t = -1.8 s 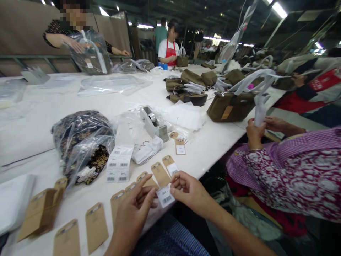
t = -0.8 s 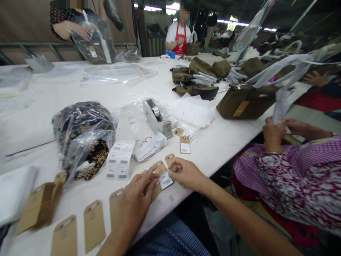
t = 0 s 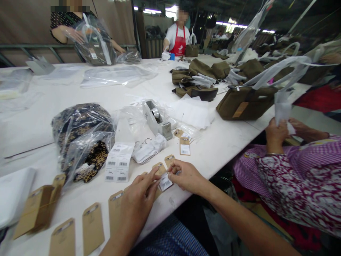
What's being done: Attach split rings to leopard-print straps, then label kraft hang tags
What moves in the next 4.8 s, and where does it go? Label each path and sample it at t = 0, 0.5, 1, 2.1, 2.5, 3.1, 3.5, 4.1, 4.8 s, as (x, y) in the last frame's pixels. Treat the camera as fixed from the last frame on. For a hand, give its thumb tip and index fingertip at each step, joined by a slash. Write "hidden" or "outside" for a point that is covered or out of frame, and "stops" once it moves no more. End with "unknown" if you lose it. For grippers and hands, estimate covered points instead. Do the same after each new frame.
strip of barcode labels: (119, 161) (119, 161) (119, 161) (119, 161) (117, 161) (121, 160) (122, 164) (116, 173) (118, 174)
left hand: (156, 182)/(158, 166) (159, 185)/(160, 168) (160, 185)/(161, 168) (98, 179)/(100, 164) (110, 174)/(115, 163) (113, 178)/(115, 165) (112, 183)/(114, 170) (102, 176)/(102, 160) (103, 184)/(103, 169)
right hand: (170, 177)/(169, 173) (170, 177)/(168, 173) (171, 177)/(169, 171) (141, 181)/(138, 174) (118, 173)/(120, 170) (117, 181)/(119, 175) (120, 183)/(118, 180) (119, 184)/(122, 180) (118, 186)/(118, 183)

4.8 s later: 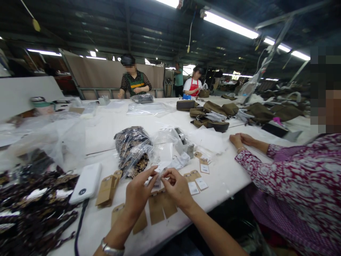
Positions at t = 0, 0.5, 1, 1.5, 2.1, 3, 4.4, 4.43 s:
strip of barcode labels: (161, 173) (154, 168) stops
white barcode sticker: hidden (141, 164) (168, 181) (179, 187) (194, 185) (182, 197) stops
left hand: (156, 175)/(155, 166) (136, 167)/(131, 159) (162, 199)/(168, 189) (176, 186)/(169, 172) (180, 201)/(183, 188) (173, 196)/(176, 190) stops
right hand: (164, 179)/(164, 177) (166, 170)/(164, 167) (172, 183)/(173, 188) (184, 188)/(186, 189) (199, 183)/(200, 180) (187, 191)/(186, 192) stops

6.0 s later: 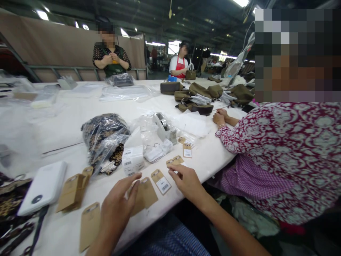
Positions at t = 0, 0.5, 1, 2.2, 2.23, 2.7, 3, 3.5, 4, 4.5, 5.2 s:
strip of barcode labels: (133, 159) (131, 158) (132, 157) (134, 155) (134, 155) (126, 155) stops
white barcode sticker: hidden hidden hidden hidden hidden hidden (113, 173) (125, 181) (137, 187) (159, 181) (157, 191)
left hand: (138, 184)/(140, 176) (120, 175)/(123, 167) (128, 177)/(134, 169) (121, 179)/(118, 169) (121, 179)/(117, 169) (110, 179)/(106, 169) (104, 180)/(97, 171) (123, 187)/(117, 172) (135, 189)/(127, 173) (135, 195)/(133, 181) (141, 199)/(143, 184)
right hand: (170, 173)/(165, 169) (138, 167)/(138, 169) (135, 167)/(135, 171) (123, 176)/(124, 179) (122, 176)/(124, 179) (133, 159)/(134, 164) (138, 162)/(137, 157) (138, 183)/(136, 175) (146, 186)/(148, 178) (162, 180)/(165, 173) (160, 189)/(162, 182)

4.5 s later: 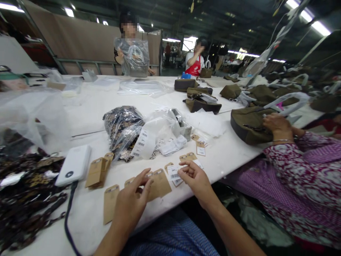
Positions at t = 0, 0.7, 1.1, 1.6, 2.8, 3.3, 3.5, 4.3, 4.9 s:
white barcode sticker: (175, 172) (172, 181) (166, 185) stops
left hand: (152, 182)/(150, 169) (157, 187)/(159, 174) (152, 188)/(155, 176) (152, 187)/(156, 176) (158, 189)/(161, 175) (159, 189)/(163, 179) (156, 193)/(165, 186) (150, 202)/(165, 194) (146, 197)/(162, 188)
right hand: (178, 171)/(180, 166) (176, 180)/(177, 174) (170, 182)/(170, 176) (169, 182)/(169, 176) (172, 183)/(172, 170) (178, 196)/(169, 187) (178, 198)/(169, 189) (178, 198)/(170, 189) (178, 200)/(167, 190)

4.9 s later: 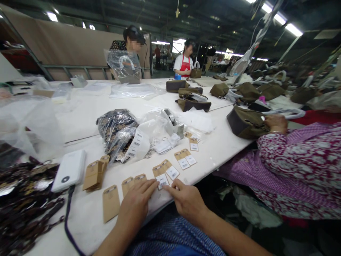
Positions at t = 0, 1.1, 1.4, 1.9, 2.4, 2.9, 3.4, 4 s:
strip of barcode labels: (139, 144) (138, 145) (139, 143) (152, 148) (150, 145) (156, 145) (154, 148) (155, 150)
left hand: (144, 194)/(159, 185) (130, 158)/(126, 146) (133, 149)/(130, 142) (141, 162)/(136, 151) (151, 164)/(144, 150) (149, 163)/(139, 151) (143, 162)/(138, 152) (142, 168)/(137, 155)
right hand: (174, 194)/(164, 186) (150, 157)/(149, 154) (147, 149)/(149, 147) (153, 153)/(153, 153) (153, 158)/(151, 155) (151, 160)/(149, 158) (149, 160)/(147, 158) (147, 162)/(146, 159)

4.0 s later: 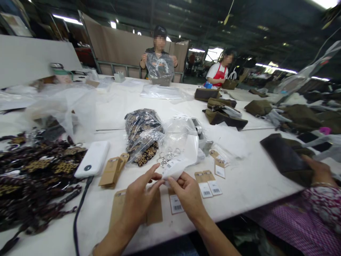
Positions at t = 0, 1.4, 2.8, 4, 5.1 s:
strip of barcode labels: (178, 164) (171, 166) (175, 164) (167, 156) (167, 156)
left hand: (160, 181)/(158, 164) (151, 182)/(150, 166) (157, 180)/(148, 162) (128, 174)/(124, 164) (154, 216)/(160, 198)
right hand: (169, 178)/(167, 172) (163, 181)/(163, 175) (162, 182)/(163, 173) (175, 157)/(178, 151) (183, 202)/(186, 193)

